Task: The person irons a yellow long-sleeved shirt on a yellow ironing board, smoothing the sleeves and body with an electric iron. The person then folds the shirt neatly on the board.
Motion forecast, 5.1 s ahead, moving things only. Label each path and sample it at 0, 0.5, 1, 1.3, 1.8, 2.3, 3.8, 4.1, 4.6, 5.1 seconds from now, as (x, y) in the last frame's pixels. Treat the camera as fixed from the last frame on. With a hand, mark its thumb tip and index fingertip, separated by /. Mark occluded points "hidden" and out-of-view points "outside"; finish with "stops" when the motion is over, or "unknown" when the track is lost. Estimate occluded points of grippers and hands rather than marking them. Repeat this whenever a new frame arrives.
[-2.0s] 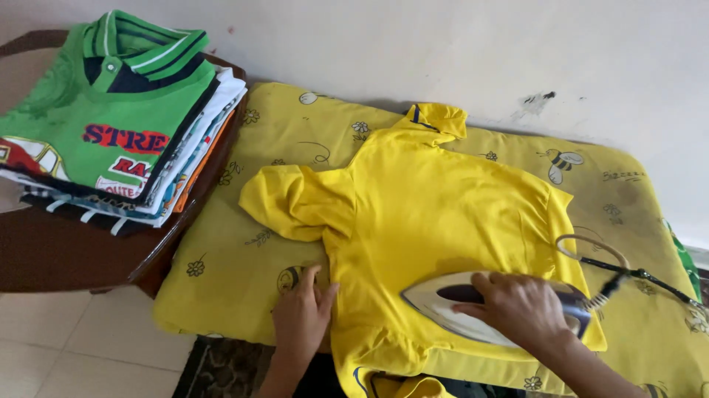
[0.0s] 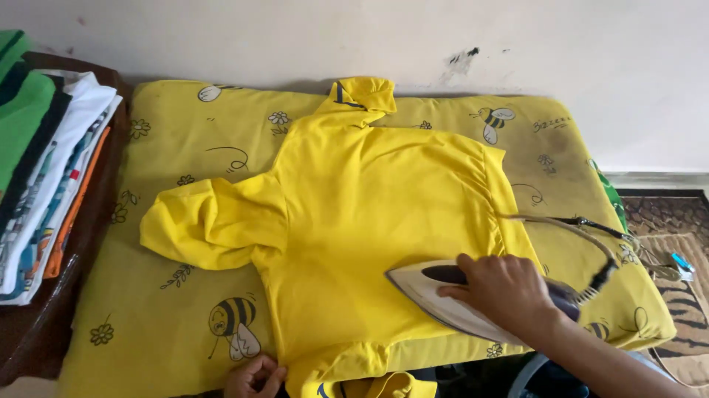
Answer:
white and purple electric iron: (479, 296) (588, 208) (599, 210) (599, 210) (599, 210) (599, 210) (599, 210) (578, 203) (503, 267) (461, 260)
yellow long-sleeved hooded shirt: (371, 232) (371, 232) (383, 235) (385, 240) (378, 203) (378, 221) (376, 225) (371, 228) (368, 228) (356, 226)
right hand: (442, 289)/(471, 270) (557, 176)/(605, 185) (532, 304)/(521, 276) (537, 285)/(531, 280) (518, 200)/(528, 184) (526, 233)/(537, 215) (585, 181)/(621, 152) (569, 176)/(586, 173) (475, 260)/(509, 247) (441, 251)/(468, 236)

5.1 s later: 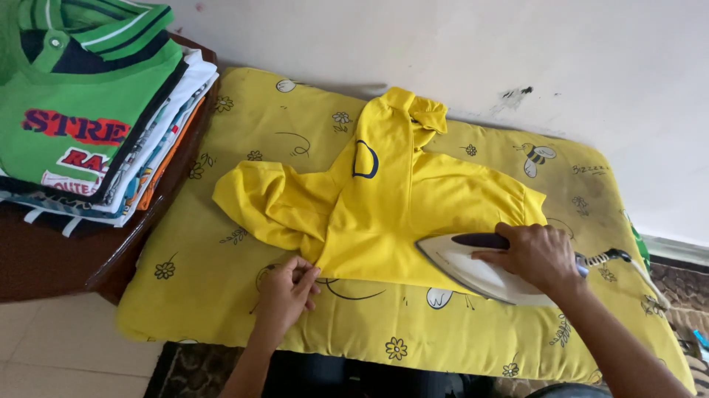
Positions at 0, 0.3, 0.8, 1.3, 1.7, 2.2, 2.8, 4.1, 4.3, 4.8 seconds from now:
white and purple electric iron: (498, 265) (425, 264) (384, 250) (421, 240) (556, 288) (602, 238) (623, 248) stops
yellow long-sleeved hooded shirt: (404, 219) (404, 217) (407, 204) (409, 212) (408, 224) (411, 222) (404, 224) (429, 229) stops
left hand: (318, 271)/(314, 279) (314, 270)/(309, 286) (312, 275)/(309, 286) (309, 275)/(305, 289) (309, 277)/(306, 290) (309, 275)/(307, 288) (331, 259)/(325, 257) (324, 260)/(324, 262) (323, 261)/(325, 264) (348, 259)/(334, 227)
right hand: (476, 260)/(502, 251) (403, 261)/(436, 245) (368, 247)/(398, 228) (402, 233)/(432, 210) (535, 267)/(572, 265) (554, 197)/(592, 187) (385, 113)/(365, 97) (550, 285)/(537, 281) (557, 287)/(541, 280) (521, 274)/(532, 248)

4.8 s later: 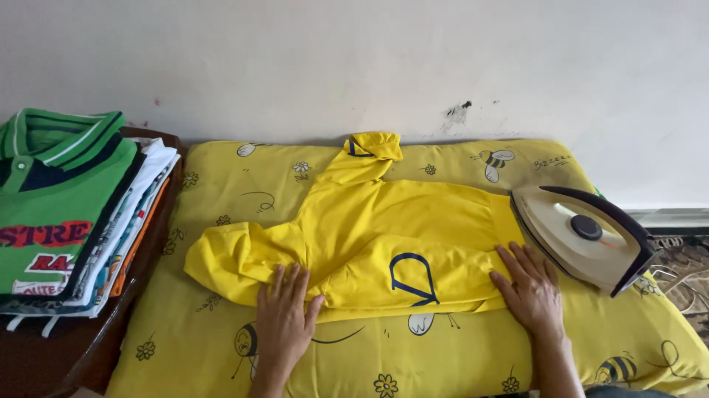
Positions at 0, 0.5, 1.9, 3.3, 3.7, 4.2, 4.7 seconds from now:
yellow long-sleeved hooded shirt: (393, 249) (393, 249) (393, 248) (393, 255) (395, 250) (394, 260) (397, 264)
left hand: (320, 296)/(304, 267) (321, 295)/(304, 270) (321, 206)/(313, 194) (321, 188)/(316, 175) (325, 184)/(314, 172) (318, 238)/(312, 227) (302, 276)/(303, 266)
right hand: (495, 275)/(501, 247) (499, 271)/(503, 249) (486, 199)/(479, 181) (673, 259)/(672, 241) (487, 196)/(473, 186) (513, 229)/(510, 224) (520, 255)/(515, 246)

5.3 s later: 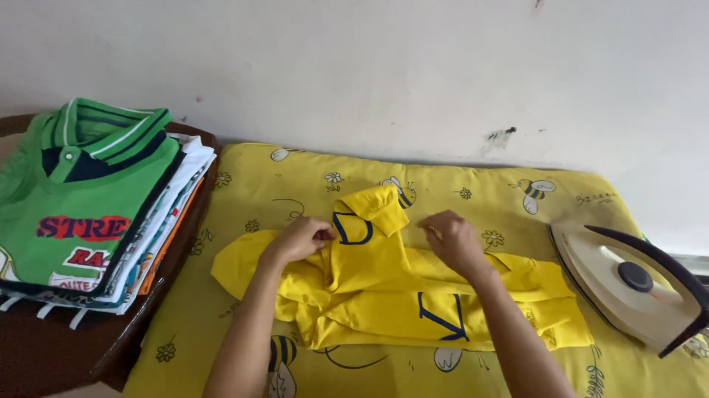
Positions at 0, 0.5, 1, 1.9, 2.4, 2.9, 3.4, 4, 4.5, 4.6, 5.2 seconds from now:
white and purple electric iron: (630, 284) (630, 284) (630, 284) (630, 284) (630, 284) (630, 284) (630, 284) (630, 284) (630, 284) (630, 284) (523, 267)
yellow long-sleeved hooded shirt: (415, 298) (403, 291) (404, 287) (416, 286) (416, 282) (414, 286) (418, 291) (420, 291) (423, 290) (423, 290) (416, 289)
left hand: (326, 243)/(335, 238) (326, 230)/(325, 231) (326, 211)/(322, 227) (333, 220)/(317, 223) (246, 267)/(234, 221) (379, 311)/(357, 305) (354, 305)/(360, 275) (362, 255)/(359, 247) (387, 275)/(384, 245) (359, 242)/(357, 222) (335, 229)/(331, 226)
right hand: (428, 229)/(420, 225) (449, 213)/(447, 211) (527, 333)/(505, 317) (535, 276)/(542, 267) unknown

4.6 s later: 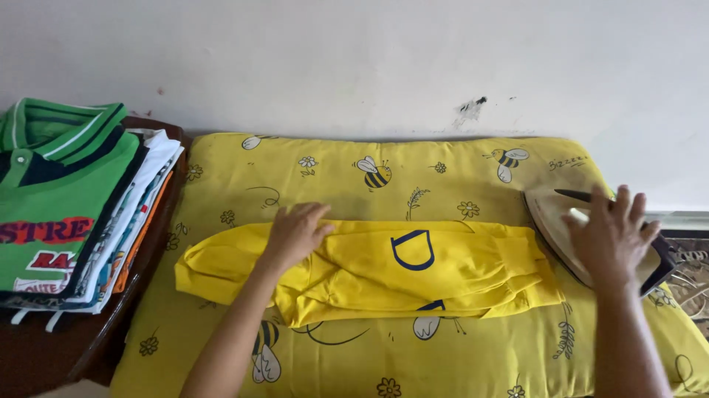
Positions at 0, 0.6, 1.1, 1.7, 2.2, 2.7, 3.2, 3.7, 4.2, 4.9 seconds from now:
white and purple electric iron: (593, 238) (488, 237) (389, 281) (516, 249) (578, 273) (454, 288) (581, 255) (569, 198) stops
yellow long-sleeved hooded shirt: (399, 269) (392, 268) (385, 265) (390, 268) (390, 268) (390, 268) (390, 268) (387, 272) (409, 294) (421, 277)
left hand: (334, 226)/(331, 207) (309, 216)/(306, 213) (303, 216)/(303, 200) (411, 267)/(400, 234) (403, 269)/(391, 239) (342, 255)/(328, 230) (341, 259)/(325, 230) (187, 266)/(180, 275) (309, 244)/(299, 222) (344, 266)/(341, 261)
right hand: (562, 216)/(597, 185) (472, 209)/(493, 201) (359, 272)/(380, 252) (486, 214)/(517, 213) (550, 238)/(585, 242) (430, 288)/(457, 270) (554, 220)/(587, 224) (496, 170)/(517, 136) (378, 240)/(366, 208) (401, 263)/(396, 262)

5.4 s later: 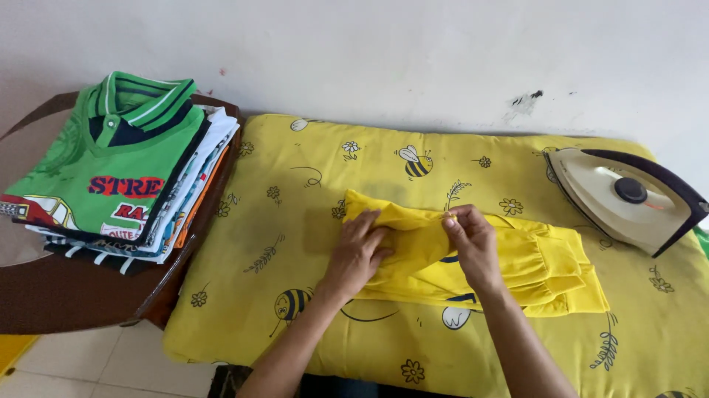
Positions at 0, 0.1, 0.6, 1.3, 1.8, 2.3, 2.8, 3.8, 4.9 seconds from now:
yellow long-sleeved hooded shirt: (454, 260) (452, 260) (455, 258) (457, 256) (457, 258) (460, 258) (459, 258) (480, 257) (476, 257)
left hand: (391, 249)/(385, 238) (387, 249)/(379, 241) (391, 235)/(383, 231) (365, 266)/(367, 254) (406, 252)/(387, 218) (353, 236)/(338, 216) (377, 235)/(356, 192) (477, 284)/(472, 239) (434, 219)/(438, 199)
right hand: (447, 221)/(444, 220) (447, 222)/(444, 218) (440, 222)/(439, 221) (447, 284)/(429, 280) (440, 233)/(445, 222) (404, 257)/(416, 223) (413, 239)/(420, 208) (526, 225)/(541, 203) (536, 277)/(560, 263)

